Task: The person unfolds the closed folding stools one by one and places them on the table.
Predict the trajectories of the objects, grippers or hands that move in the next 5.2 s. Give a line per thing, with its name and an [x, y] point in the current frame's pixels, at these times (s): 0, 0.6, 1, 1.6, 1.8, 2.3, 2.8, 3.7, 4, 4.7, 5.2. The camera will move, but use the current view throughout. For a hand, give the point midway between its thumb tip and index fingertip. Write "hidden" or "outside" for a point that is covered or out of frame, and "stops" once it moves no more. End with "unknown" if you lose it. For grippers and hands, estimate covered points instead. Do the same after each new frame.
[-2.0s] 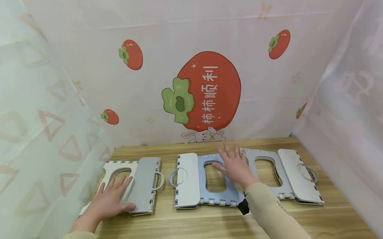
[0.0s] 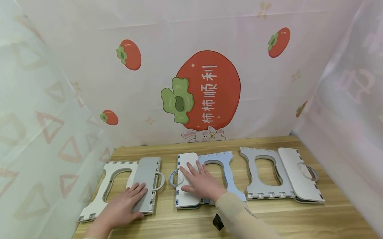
left hand: [142, 203] [131, 204] [125, 203] [121, 210] [119, 211] stops
right hand: [178, 179] [167, 185] [162, 188] [161, 190] [161, 189] [159, 189] [158, 184] [161, 180] [161, 181] stops

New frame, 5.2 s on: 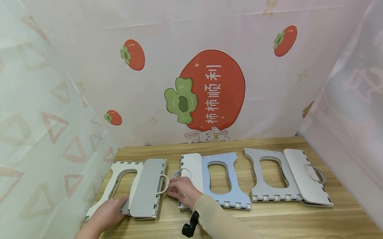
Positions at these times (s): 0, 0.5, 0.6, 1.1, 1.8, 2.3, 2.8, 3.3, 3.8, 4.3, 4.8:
white and gray folding stool: [134, 188] [135, 186] [135, 186] [136, 183] [138, 180] [140, 178] [142, 176] [144, 175] [145, 173] stops
left hand: [122, 211] [124, 208] [125, 207] [128, 204] [130, 201] [130, 198] [133, 196] [135, 194] [136, 191] [138, 189] [138, 189]
right hand: [165, 184] [166, 180] [166, 179] [167, 174] [167, 168] [166, 162] [167, 158] [167, 153] [165, 150] [164, 149] [162, 148]

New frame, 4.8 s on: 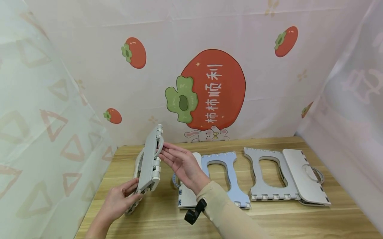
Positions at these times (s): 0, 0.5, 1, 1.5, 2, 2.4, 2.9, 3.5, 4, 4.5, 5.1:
right hand: [162, 146] [161, 148] [157, 159] [149, 175] [142, 187] stops

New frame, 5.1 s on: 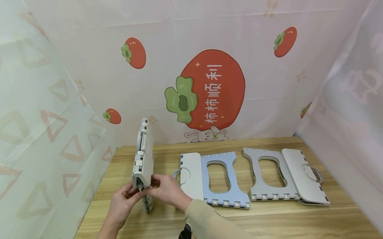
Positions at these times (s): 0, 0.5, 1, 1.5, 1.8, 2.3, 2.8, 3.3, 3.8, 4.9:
left hand: [140, 185] [140, 186] [140, 186] [138, 186] [137, 187] [136, 187] [132, 188] [131, 189] [130, 189] [126, 188]

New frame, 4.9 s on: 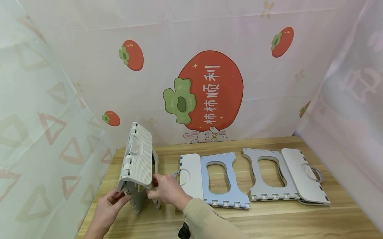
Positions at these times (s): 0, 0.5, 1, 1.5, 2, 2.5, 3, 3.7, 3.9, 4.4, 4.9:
left hand: [125, 190] [124, 189] [123, 190] [121, 190] [121, 190] [119, 190] stops

